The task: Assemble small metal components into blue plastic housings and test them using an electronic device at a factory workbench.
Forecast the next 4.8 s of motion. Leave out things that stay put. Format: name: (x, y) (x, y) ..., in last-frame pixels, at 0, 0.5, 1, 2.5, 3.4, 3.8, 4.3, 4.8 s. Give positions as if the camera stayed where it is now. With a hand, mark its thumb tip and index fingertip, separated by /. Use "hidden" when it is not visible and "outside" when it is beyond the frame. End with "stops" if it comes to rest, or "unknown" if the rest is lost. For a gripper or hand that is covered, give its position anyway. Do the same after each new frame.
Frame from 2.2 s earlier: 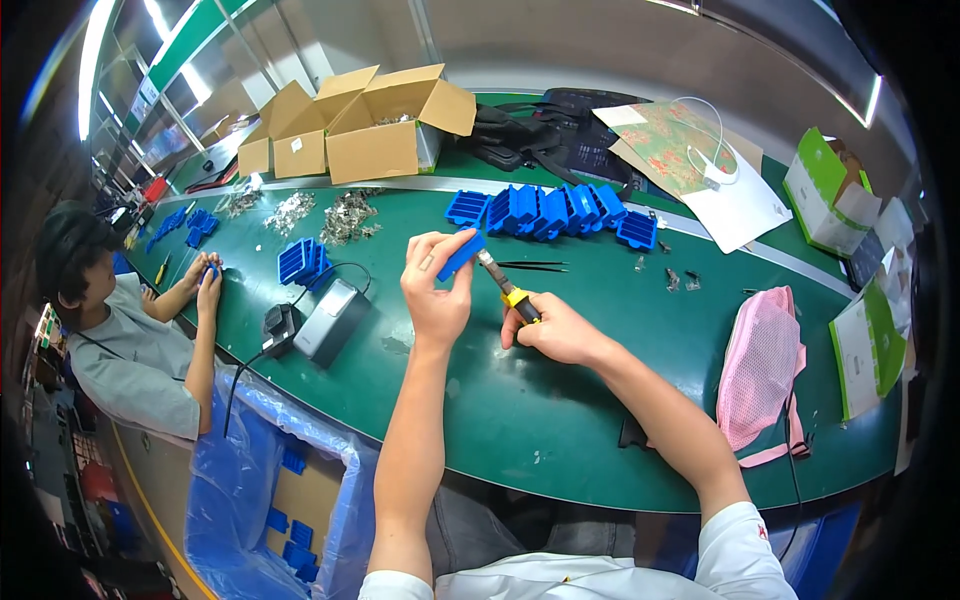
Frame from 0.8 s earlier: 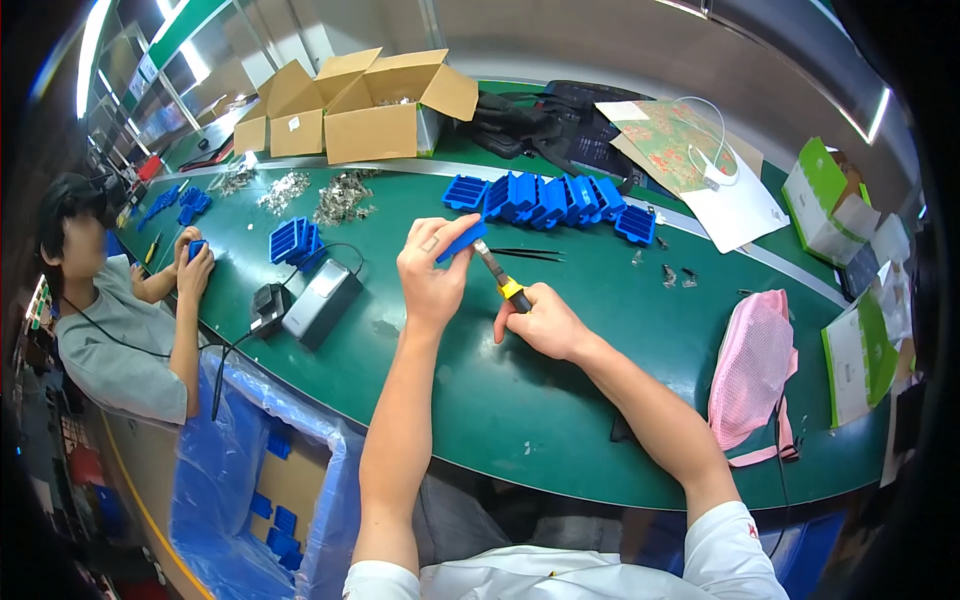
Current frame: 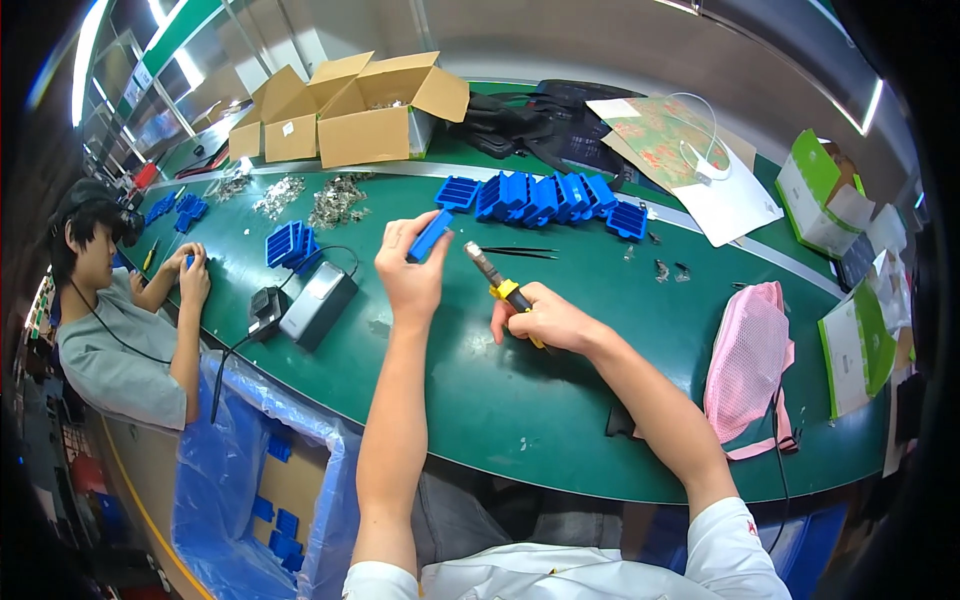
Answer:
yellow and black pliers: (504, 289) (497, 298) (499, 295) (501, 300) (504, 302) (532, 272) stops
blue plastic housing: (430, 235) (453, 239) (459, 243) (465, 245) (459, 240) (423, 239) (389, 241) (381, 253)
left hand: (451, 237)/(439, 212) (465, 247)/(465, 215) (461, 256)/(473, 218) (468, 253)/(475, 222) (469, 248)/(468, 221) (430, 231)/(407, 209) (403, 254)/(376, 228) (430, 245)/(433, 229)
right hand: (511, 330)/(507, 338) (504, 336)/(504, 342) (505, 333)/(504, 340) (485, 328)/(485, 341) (497, 336)/(489, 347) (520, 292)/(509, 307) (509, 305)/(493, 312) (514, 302)/(495, 310)

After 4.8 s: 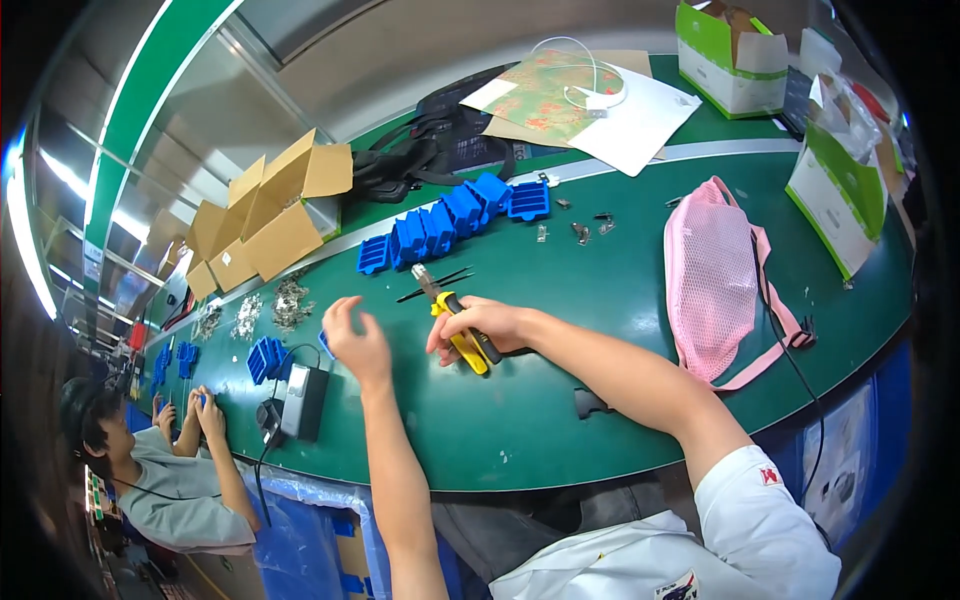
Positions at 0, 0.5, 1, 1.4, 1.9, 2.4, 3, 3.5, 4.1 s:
yellow and black pliers: (446, 304) (444, 294) (444, 289) (458, 273) (453, 279) (464, 271) (465, 270) (466, 270) (477, 264)
blue plastic housing: (375, 253) (370, 275) (418, 329) (429, 312) (426, 316) (429, 309) (435, 309) (437, 307) (439, 296)
small metal contact: (581, 232) (581, 232) (581, 232) (581, 232) (508, 253) (409, 283) (398, 300) (399, 300) (417, 303)
left hand: (363, 315)/(358, 300) (384, 281)/(364, 293) (412, 359)/(415, 330) (543, 274)/(550, 258) (574, 232)/(580, 226) (414, 283)/(405, 271) (398, 304)/(401, 293) (410, 306)/(403, 292) (416, 310)/(417, 299)
right hand: (443, 334)/(433, 348) (449, 333)/(418, 335) (427, 291)/(412, 310) (424, 304)/(409, 288) (429, 299)/(415, 292) (438, 303)/(424, 281) (441, 299)/(427, 280) (442, 298)/(428, 280) (449, 302)/(436, 263)

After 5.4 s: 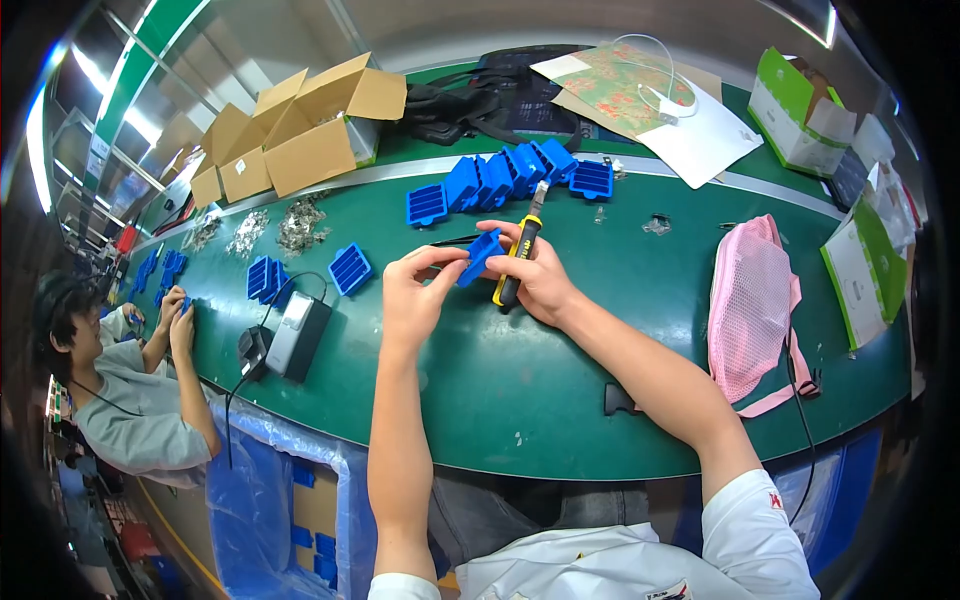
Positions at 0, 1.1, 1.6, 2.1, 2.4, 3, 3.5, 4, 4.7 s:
yellow and black pliers: (530, 226) (537, 225) (534, 227) (534, 225) (521, 223) (500, 221) (517, 224) stops
blue plastic housing: (480, 256) (482, 245) (481, 249) (482, 250) (481, 249) (448, 252) (461, 254) (467, 260) (474, 263)
small metal contact plate: (600, 214) (600, 214) (600, 214) (600, 214) (600, 214) (518, 220) (432, 231) (445, 235) (465, 256)
left hand: (460, 264)/(464, 255) (481, 272)/(468, 231) (482, 266)/(473, 238) (479, 271)/(473, 243) (527, 255)/(525, 228) (609, 214)/(597, 209) (443, 239)/(435, 221) (448, 250)/(443, 233) (460, 261)/(460, 252)
right hand: (492, 260)/(482, 226) (500, 241)/(491, 224) (499, 242)/(486, 230) (497, 243)/(484, 228) (489, 245)/(481, 226) (456, 253)/(454, 231) (473, 251)/(466, 234) (482, 252)/(467, 239) (487, 282)/(474, 237)

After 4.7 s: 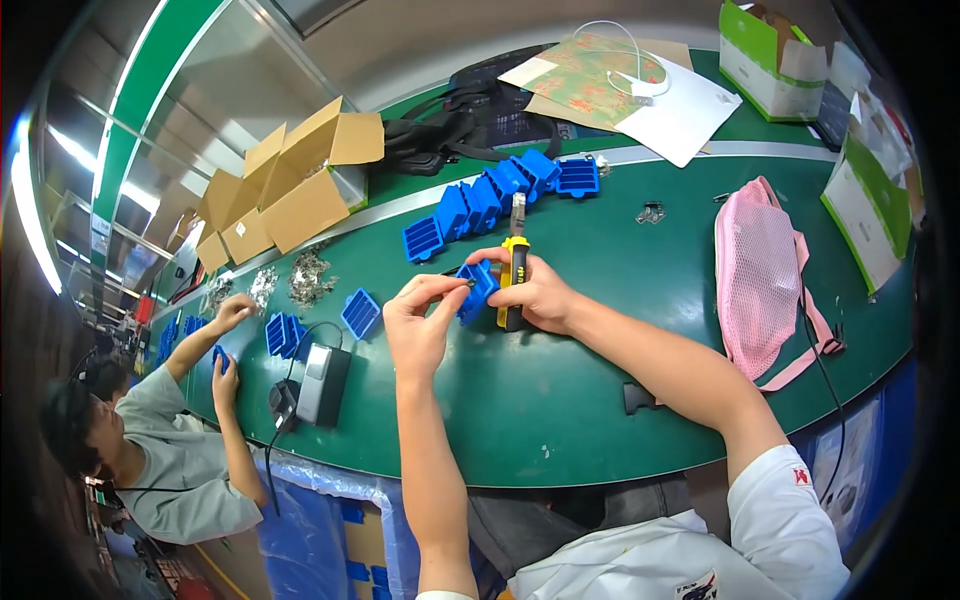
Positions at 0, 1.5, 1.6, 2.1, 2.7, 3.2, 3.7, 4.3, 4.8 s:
yellow and black pliers: (516, 246) (517, 245) (518, 245) (519, 243) (520, 242) (518, 243) (510, 248) (473, 297) (472, 302)
blue plastic housing: (475, 289) (474, 289) (476, 289) (471, 281) (473, 289) (476, 290) (410, 286) (389, 289) (408, 280)
left hand: (461, 291)/(460, 281) (460, 291)/(463, 281) (465, 293)/(467, 282) (479, 292)/(472, 262) (486, 292)/(478, 262) (495, 287)/(478, 260) (430, 277)/(410, 261) (410, 278)/(391, 263) (423, 281)/(412, 259)
right hand: (492, 305)/(472, 263) (486, 297)/(471, 259) (486, 297)/(471, 259) (484, 282)/(478, 263) (490, 261)/(480, 264) (492, 254)/(482, 266) (495, 288)/(476, 280) (497, 338)/(492, 342) (500, 341)/(497, 345)

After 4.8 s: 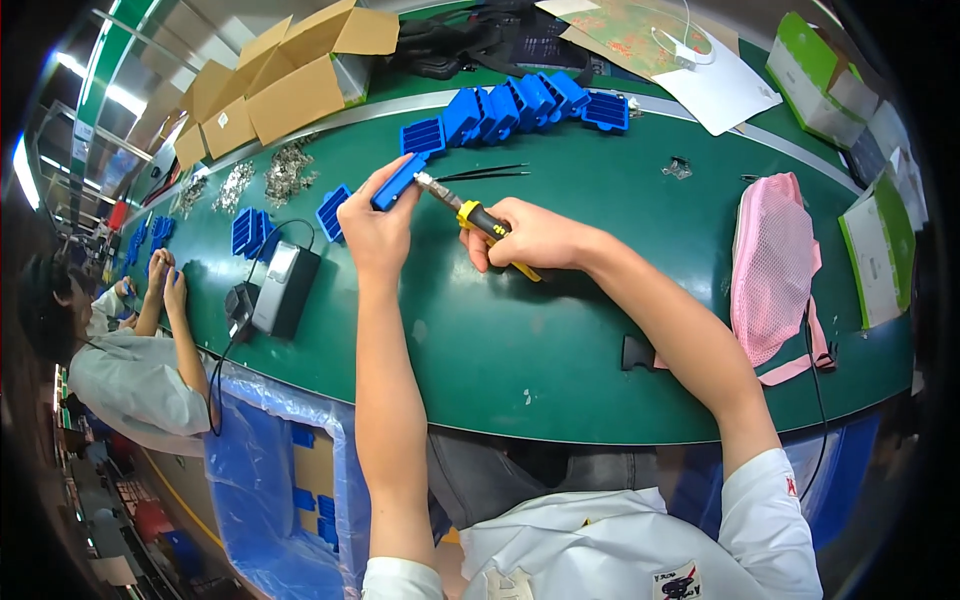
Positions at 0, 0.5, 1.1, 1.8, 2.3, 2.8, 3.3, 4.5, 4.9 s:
yellow and black pliers: (471, 214) (476, 214) (475, 214) (476, 229) (477, 228) (480, 228) (496, 206) (484, 201) (494, 197)
blue plastic housing: (401, 180) (404, 182) (401, 182) (415, 182) (419, 181) (418, 181) (351, 180) (350, 193) (350, 193)
left hand: (418, 183)/(410, 157) (422, 183)/(416, 156) (419, 178)/(409, 154) (440, 183)/(422, 156) (441, 180)/(423, 153) (438, 180)/(424, 154) (378, 177)/(354, 162) (415, 193)/(392, 154) (451, 188)/(419, 165)
right hand: (495, 264)/(491, 269) (464, 249)/(476, 269) (478, 252)/(483, 266) (499, 273)/(489, 286) (496, 270)/(494, 283) (501, 265)/(490, 282) (520, 247)/(500, 262) (487, 240)/(477, 253) (494, 236)/(482, 249)

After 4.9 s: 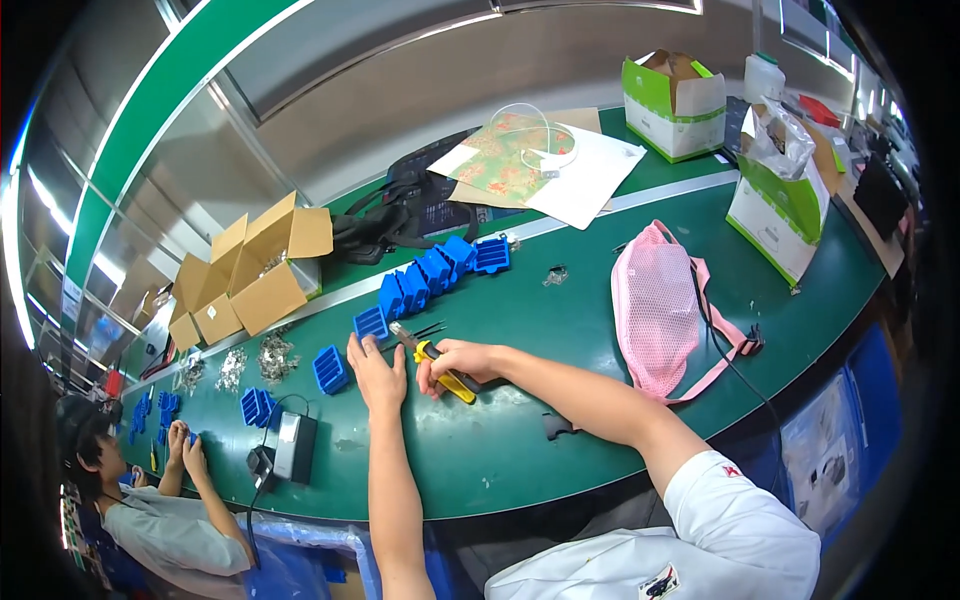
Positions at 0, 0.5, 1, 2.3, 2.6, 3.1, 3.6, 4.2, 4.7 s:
yellow and black pliers: (425, 352) (428, 349) (430, 342) (469, 303) (487, 290) (478, 293) (457, 310) (453, 315) (449, 315)
blue plastic housing: (370, 324) (373, 348) (363, 346) (438, 293) (454, 285) (454, 305) (432, 349) (419, 351) (421, 358)
left hand: (399, 351)/(371, 339) (400, 358)/(373, 365) (372, 351)/(365, 354) (398, 423)/(398, 414) (419, 418)/(422, 412) (432, 411)/(421, 395) (422, 433)/(413, 408) (431, 368)/(418, 347) (429, 386)/(419, 358)
right hand: (432, 380)/(427, 391) (429, 376)/(427, 384) (425, 369)/(418, 379) (448, 281)/(438, 277) (461, 276)/(454, 278) (460, 292)/(450, 278) (442, 334)/(428, 327) (433, 325)/(420, 330) (429, 325)/(414, 330)

